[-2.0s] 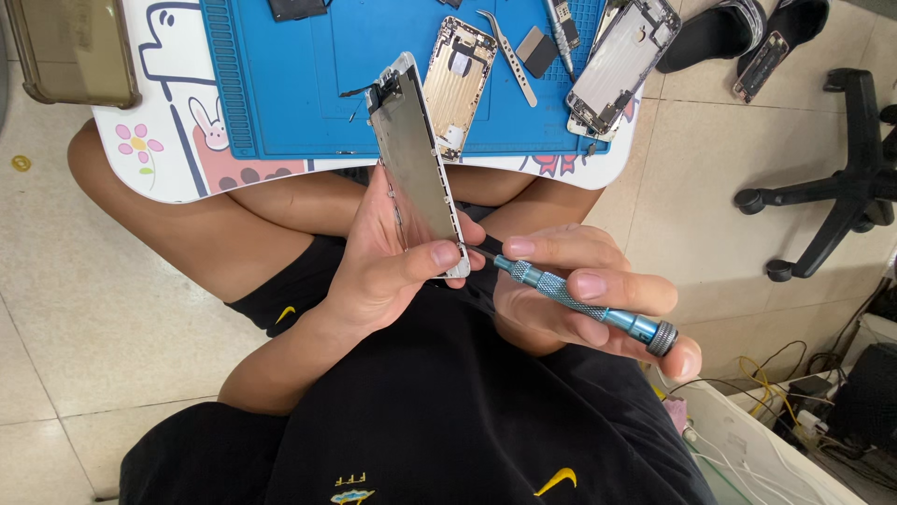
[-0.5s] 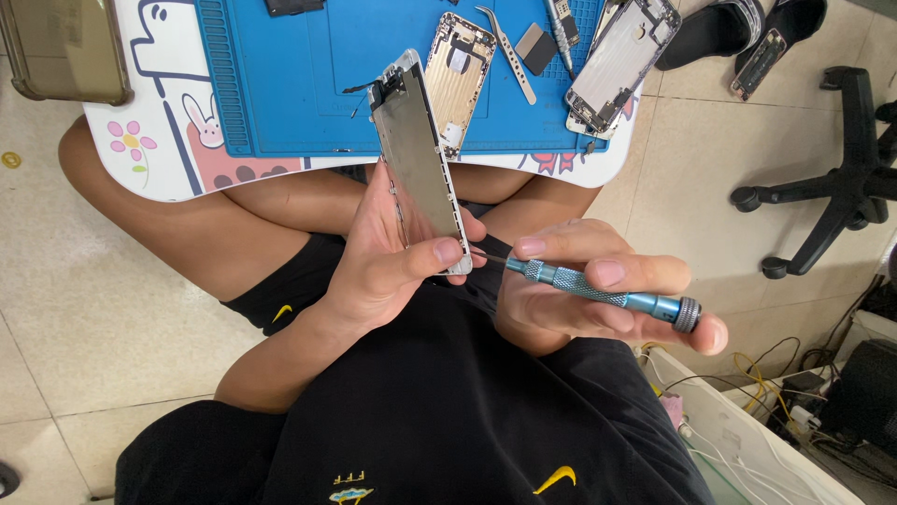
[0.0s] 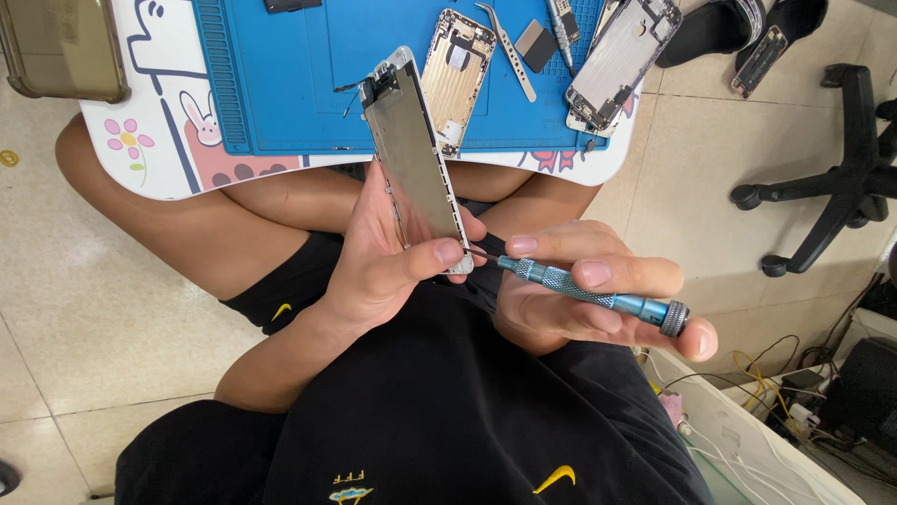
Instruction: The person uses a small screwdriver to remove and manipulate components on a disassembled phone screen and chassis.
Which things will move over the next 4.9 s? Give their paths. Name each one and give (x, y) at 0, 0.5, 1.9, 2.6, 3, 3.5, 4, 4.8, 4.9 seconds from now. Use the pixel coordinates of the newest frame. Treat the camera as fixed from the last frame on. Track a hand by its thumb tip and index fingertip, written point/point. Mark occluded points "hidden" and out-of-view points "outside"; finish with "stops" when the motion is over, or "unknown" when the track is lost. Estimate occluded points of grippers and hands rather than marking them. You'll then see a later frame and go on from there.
white phone screen assembly: (415, 163) (410, 164) (367, 311) (374, 307) (383, 302) (364, 262) (325, 230) (307, 93) (304, 96)
blue precision screwdriver: (582, 288) (601, 262) (581, 213) (575, 198) (550, 180) (553, 192) (508, 210) (474, 235) (473, 236)
left hand: (459, 250)/(430, 168) (446, 244)/(427, 165) (460, 246)/(477, 227) (450, 219)/(465, 229) (414, 266)/(420, 264) (382, 221)/(390, 232) (326, 220)/(330, 185) (312, 107)/(281, 109) (319, 106)/(287, 96)
right hand: (614, 322)/(692, 328) (646, 290)/(731, 285) (630, 217)/(692, 190) (619, 202)/(672, 173) (578, 184)/(614, 164) (576, 188)/(608, 175) (516, 200)/(524, 185) (482, 221)/(486, 200) (481, 224)/(487, 203)

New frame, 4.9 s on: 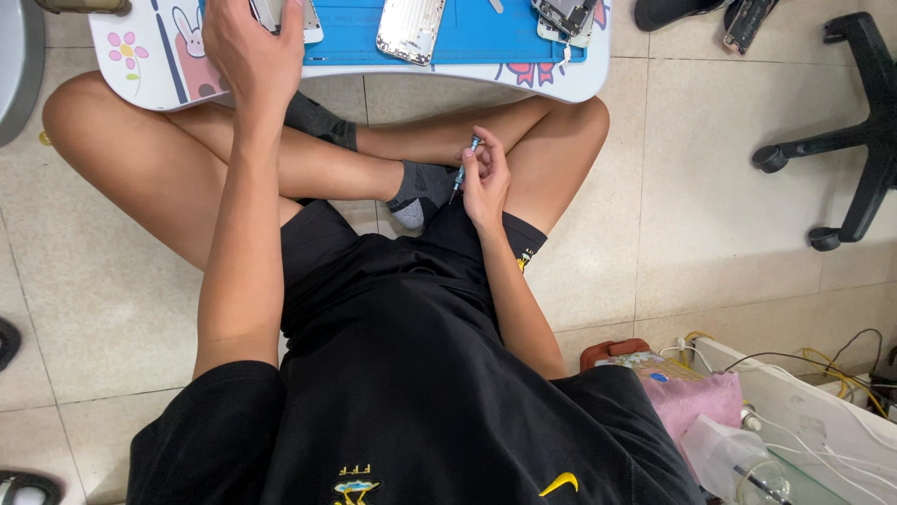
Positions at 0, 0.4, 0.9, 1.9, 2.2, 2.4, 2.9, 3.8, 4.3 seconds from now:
white phone screen assembly: (285, 11) (288, 23) (288, 13) outside outside stops
blue precision screwdriver: (464, 167) (466, 146) hidden hidden (468, 125) (481, 110) (493, 69) (536, 78) (547, 77)
left hand: outside outside outside outside (286, 9)/(290, 13) (364, 89)/(365, 67) (430, 91)/(417, 51) outside outside
right hand: (469, 150)/(474, 130) (477, 138)/(484, 122) (496, 77)/(490, 63) (495, 92)/(508, 77) (491, 121)/(486, 110) (509, 106)/(503, 81) (542, 81)/(540, 52) (564, 80)/(571, 62) (572, 77)/(581, 59)

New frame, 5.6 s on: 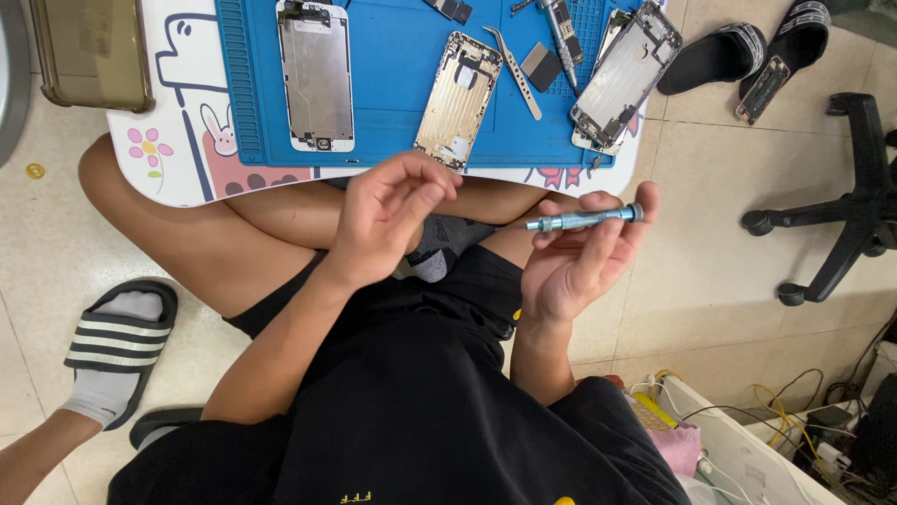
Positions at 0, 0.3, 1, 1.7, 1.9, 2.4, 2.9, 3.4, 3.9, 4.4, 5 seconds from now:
blue precision screwdriver: (577, 220) (588, 269) (586, 323) (585, 354) (585, 355) (586, 351) (589, 344) (579, 327) (566, 340) stops
left hand: (442, 188)/(448, 192) (469, 259)/(470, 259) (462, 324)/(449, 267) (464, 330)/(452, 281) (462, 326)/(451, 282) (471, 322)/(457, 283) (476, 320)/(460, 281) (472, 302)/(453, 282) (461, 305)/(435, 283) (460, 314)/(438, 293) (456, 311)/(432, 295)
right hand: (616, 225)/(647, 191) (643, 275)/(685, 242) (654, 352)/(717, 335) (663, 389)/(720, 378) (660, 397)/(719, 387) (659, 387)/(715, 384) (646, 376)/(719, 369) (633, 365)/(698, 342) (595, 373)/(674, 386) (603, 369)/(699, 371) (545, 340)/(680, 371)

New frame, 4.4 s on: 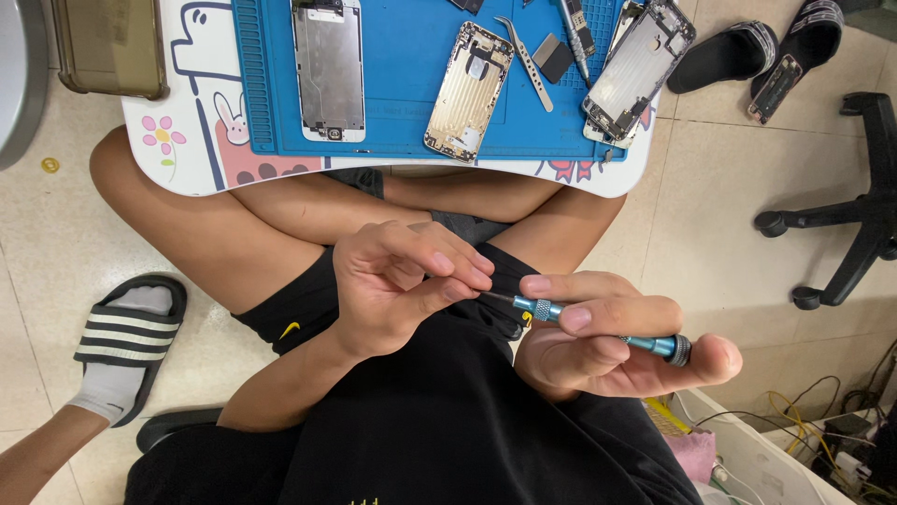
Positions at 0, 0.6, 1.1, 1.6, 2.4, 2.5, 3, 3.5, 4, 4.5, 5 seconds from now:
white phone screen assembly: (329, 69) (329, 69) (329, 69) (329, 69) (329, 69) (329, 69) (329, 69) (331, 73) (378, 132) (454, 260) (451, 272)
blue precision screwdriver: (584, 321) (580, 317) (584, 312) (558, 244) (466, 180) (468, 181) (558, 158) (584, 183) (615, 197) (646, 272) (620, 315)
left hand: (468, 292)/(446, 271) (464, 289)/(439, 272) (475, 310)/(443, 265) (501, 281)/(503, 236) (434, 172)/(439, 165) (432, 175)/(437, 166) (366, 101)/(341, 70) (368, 107)/(340, 66) (407, 174)/(335, 95) (450, 250)/(444, 181) (456, 268)/(433, 201)
right hand: (617, 351)/(719, 350) (555, 323)/(698, 351) (569, 323)/(699, 324) (570, 245)/(637, 209) (472, 196)/(516, 152) (474, 194)/(527, 151) (583, 175)/(588, 163) (625, 192)/(632, 168) (641, 211)/(696, 180) (682, 301)/(790, 278) (720, 375)/(801, 348)

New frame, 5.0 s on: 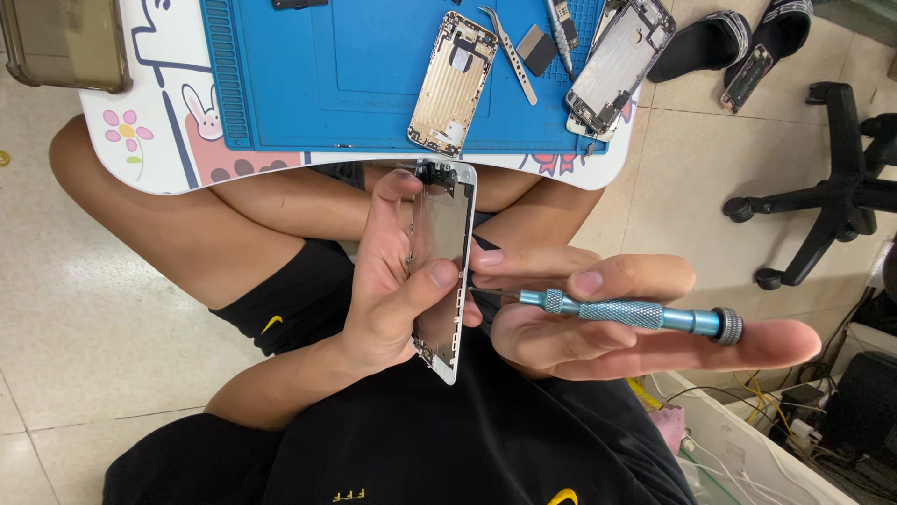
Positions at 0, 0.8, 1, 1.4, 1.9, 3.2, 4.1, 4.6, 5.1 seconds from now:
white phone screen assembly: (443, 269) (438, 281) (436, 281) (440, 279) (444, 277) (434, 258) (432, 252) (428, 248) (425, 247)
blue precision screwdriver: (612, 310) (611, 307) (606, 308) (602, 301) (604, 297) (585, 296) (581, 275) (575, 280) (573, 266)
left hand: (449, 267)/(421, 194) (448, 276)/(421, 205) (447, 275)/(416, 208) (451, 273)/(418, 205) (457, 272)/(423, 208) (454, 259)/(413, 195) (452, 253)/(408, 190) (446, 244)/(404, 185) (446, 244)/(401, 187)
right hand: (710, 368)/(790, 342) (799, 361)/(555, 294) (787, 367)/(554, 297) (786, 349)/(563, 278) (776, 335)/(550, 277) (599, 321)/(704, 321) (614, 308)/(691, 284) (588, 298)/(690, 305) (576, 285)/(682, 275)

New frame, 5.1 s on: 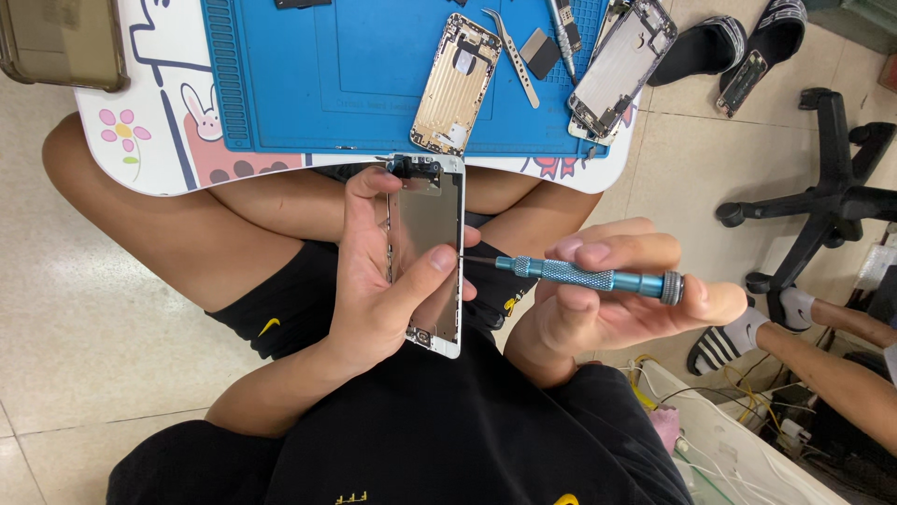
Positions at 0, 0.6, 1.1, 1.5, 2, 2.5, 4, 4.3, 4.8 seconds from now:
white phone screen assembly: (426, 254) (419, 249) (418, 259) (421, 257) (417, 250) (429, 257) (421, 238) (408, 226) (403, 220)
blue precision screwdriver: (575, 275) (578, 278) (593, 269) (593, 265) (588, 260) (592, 261) (568, 227) (530, 211) (519, 205)
left hand: (447, 251)/(401, 193) (453, 263)/(386, 203) (460, 282)/(378, 240) (463, 279)/(384, 238) (461, 271)/(380, 229) (470, 276)/(395, 237) (464, 255)/(392, 212) (443, 234)/(382, 183) (435, 226)/(373, 175)
right hand: (578, 293)/(683, 286) (576, 292)/(682, 288) (608, 277)/(688, 256) (624, 286)/(697, 251) (587, 257)/(687, 251) (596, 275)/(686, 247) (577, 233)/(651, 203) (536, 216)/(603, 200) (525, 210)/(592, 198)

